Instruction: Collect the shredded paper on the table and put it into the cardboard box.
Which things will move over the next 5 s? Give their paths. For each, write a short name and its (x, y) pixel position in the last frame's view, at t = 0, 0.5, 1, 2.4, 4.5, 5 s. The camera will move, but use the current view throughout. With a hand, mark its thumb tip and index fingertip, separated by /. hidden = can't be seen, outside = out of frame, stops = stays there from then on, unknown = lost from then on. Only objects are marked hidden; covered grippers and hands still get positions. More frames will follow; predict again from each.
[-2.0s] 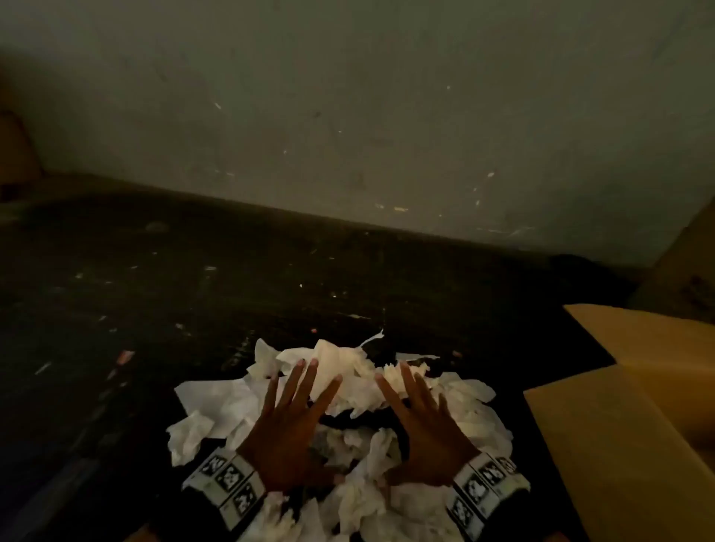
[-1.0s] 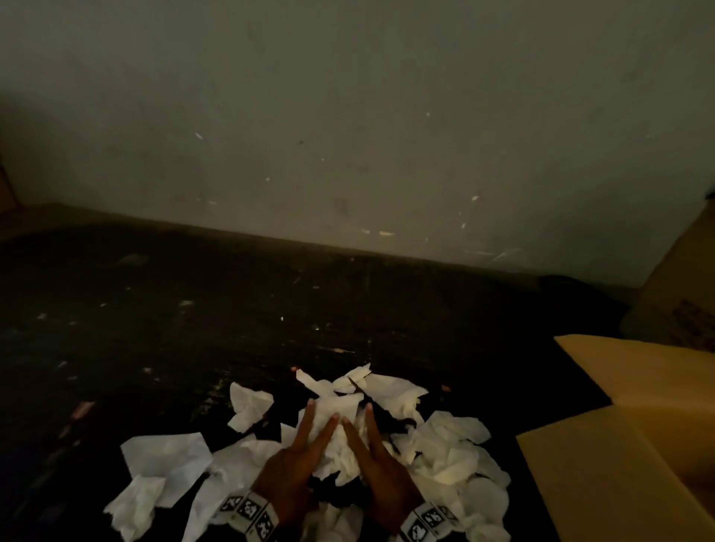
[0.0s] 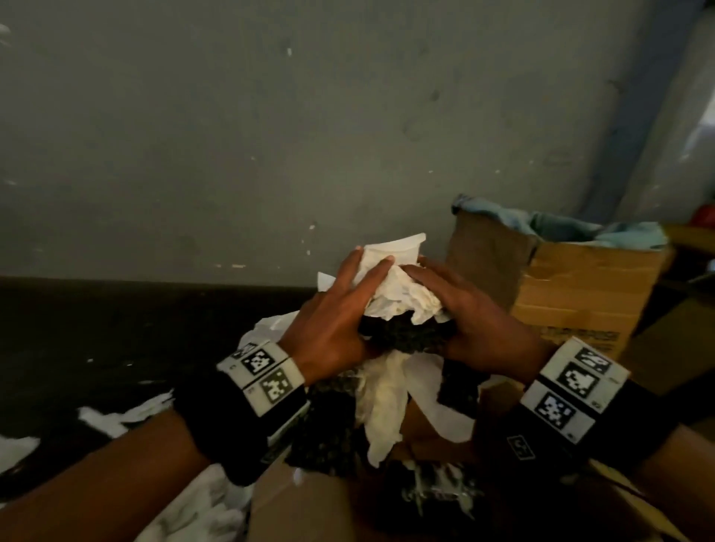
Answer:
shredded white and black paper: (393, 313) (470, 447) (447, 482) outside (446, 450) (124, 513)
left hand: (389, 344)/(389, 253) (451, 457)/(455, 392) (403, 416)/(417, 369) outside (441, 468)/(451, 371) (374, 419)/(383, 350)
right hand: (407, 344)/(402, 264) (472, 453)/(461, 390) (464, 431)/(447, 388) outside/(103, 502) (465, 460)/(448, 383) (400, 396)/(399, 368)

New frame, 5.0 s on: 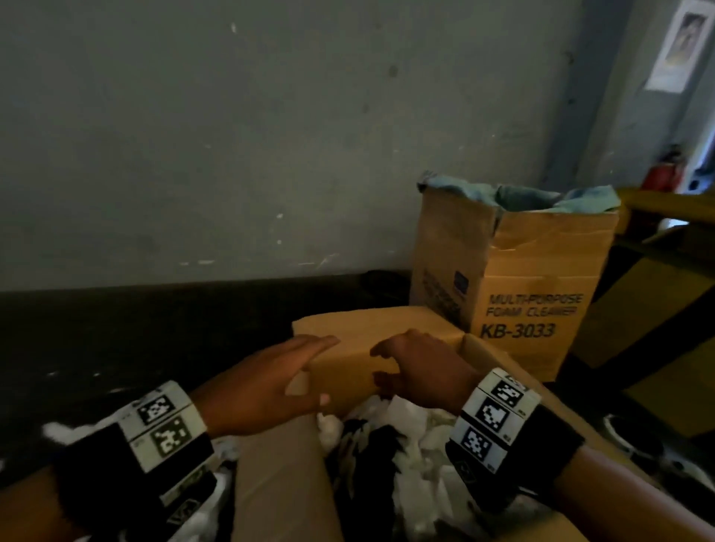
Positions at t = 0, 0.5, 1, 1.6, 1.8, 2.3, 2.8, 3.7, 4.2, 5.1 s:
shredded white and black paper: (402, 464) (402, 464) (402, 464) outside outside outside outside outside (256, 345) (428, 483)
left hand: (340, 402)/(347, 332) outside outside outside outside outside outside/(47, 487) outside (285, 378)/(284, 295) (304, 433)/(317, 362)
right hand: (369, 376)/(367, 349) outside outside outside outside (144, 444)/(208, 407) outside/(70, 478) (13, 527)/(35, 433) (289, 376)/(285, 294) (322, 408)/(304, 363)

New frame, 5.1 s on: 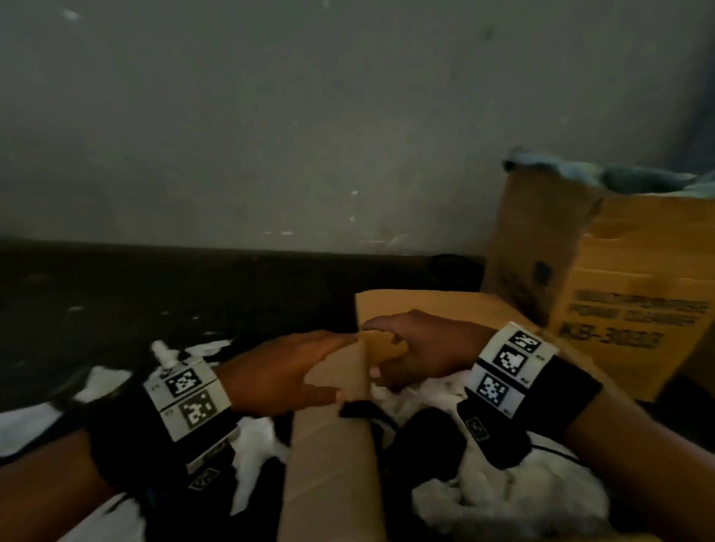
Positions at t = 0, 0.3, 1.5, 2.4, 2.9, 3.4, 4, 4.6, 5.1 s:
shredded white and black paper: (469, 464) (469, 464) (102, 492) (146, 496) (132, 494) (132, 494) (151, 470) (144, 488) (151, 488)
left hand: (351, 391)/(370, 328) (104, 431)/(144, 369) outside/(61, 447) outside/(89, 467) (31, 441)/(73, 395) (92, 406)/(113, 380) (46, 532)/(111, 428) (54, 525)/(107, 439) (87, 519)/(110, 471)
right hand: (371, 372)/(359, 329) (165, 400)/(164, 351) outside/(223, 465) (115, 530)/(148, 472) (162, 398)/(184, 371) (160, 387)/(163, 365) (186, 397)/(197, 369) (142, 445)/(175, 403) (152, 469)/(176, 419)

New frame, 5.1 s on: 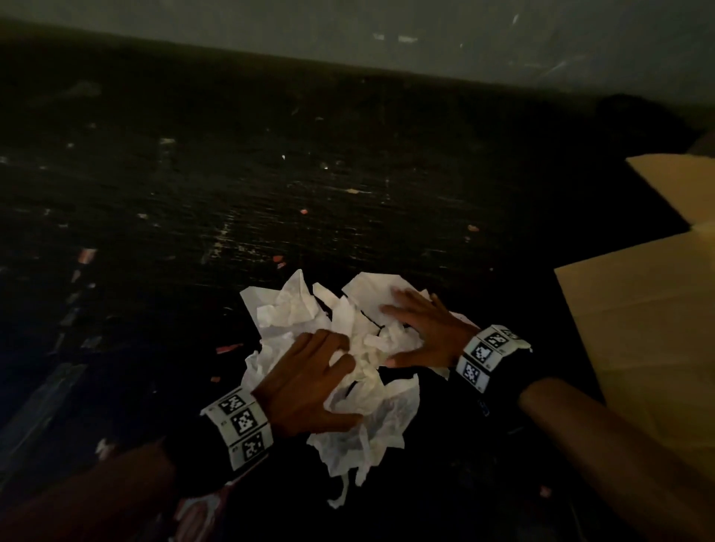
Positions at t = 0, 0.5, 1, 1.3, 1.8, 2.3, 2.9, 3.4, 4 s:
shredded white and black paper: (352, 363) (350, 366) (344, 368) (341, 371) (339, 384) (338, 404) outside outside outside
left hand: (369, 423)/(353, 366) (343, 438)/(333, 326) (325, 433)/(322, 321) (332, 429)/(325, 326) (312, 416)/(328, 353) (308, 391)/(334, 367) outside/(714, 283) outside (544, 404)/(511, 325)
right hand: (385, 362)/(378, 303) (393, 400)/(398, 309) (382, 417)/(361, 313) (364, 429)/(336, 328) (356, 404)/(334, 355) (347, 391)/(340, 384) outside outside (651, 419)/(586, 368)

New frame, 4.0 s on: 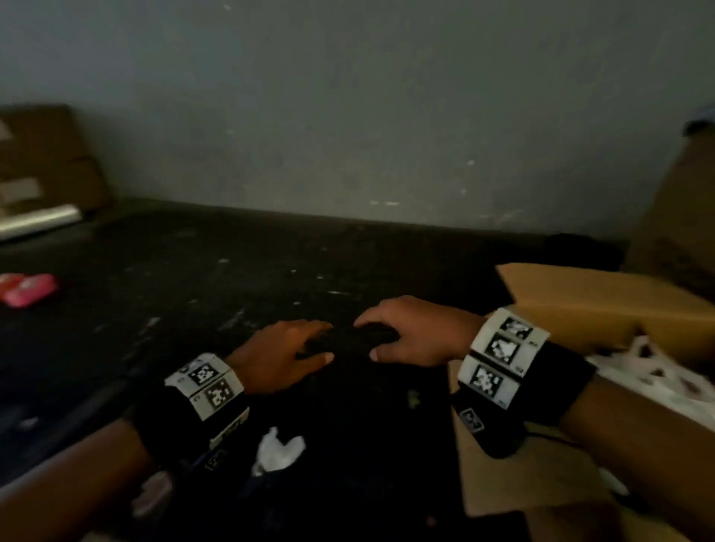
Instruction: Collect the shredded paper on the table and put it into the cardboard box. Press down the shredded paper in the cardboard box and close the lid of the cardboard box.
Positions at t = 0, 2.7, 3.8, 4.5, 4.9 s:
shredded white and black paper: (654, 380) (611, 431) (603, 431) (627, 425) (588, 434)
left hand: (334, 359)/(339, 329) (630, 456)/(613, 374) (602, 438)/(585, 376) (655, 429)/(607, 338) (626, 444)/(584, 367)
right hand: (368, 355)/(351, 336) (626, 415)/(619, 376) (641, 456)/(613, 376) (694, 440)/(653, 348) (623, 434)/(600, 367)

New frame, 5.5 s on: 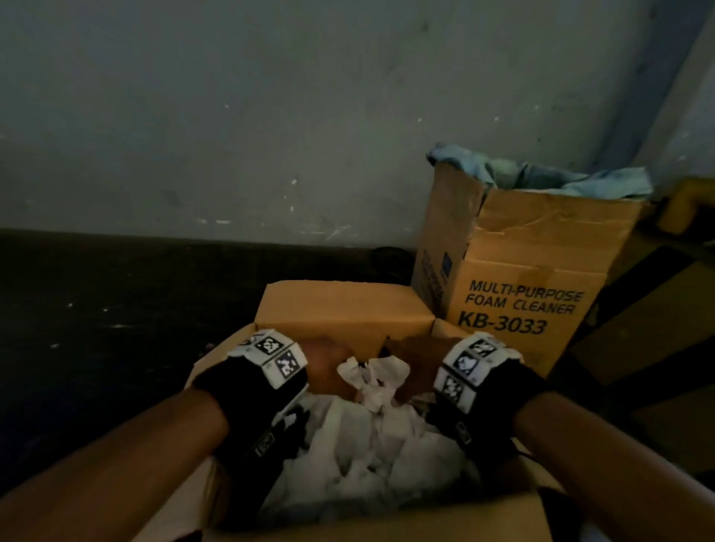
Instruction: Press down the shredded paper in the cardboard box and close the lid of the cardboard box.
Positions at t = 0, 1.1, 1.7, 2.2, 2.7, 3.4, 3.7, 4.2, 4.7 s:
shredded white and black paper: (366, 430) (340, 418) (340, 418) (340, 418) (340, 418) (340, 418) (340, 418) hidden hidden
Glodway cardboard box: (357, 419) (359, 493) (331, 496) (331, 398) (331, 363) (328, 522) (338, 528) (331, 485) (324, 442)
left hand: (361, 397)/(356, 365) outside/(155, 483) outside (245, 341)/(220, 305) (249, 322)/(190, 258) outside outside (186, 469)/(212, 364) (201, 481)/(218, 403)
right hand: (395, 403)/(392, 351) (464, 541)/(517, 436) outside (386, 337)/(401, 296) (396, 305)/(438, 235) outside outside (405, 448)/(366, 362) (397, 456)/(388, 392)

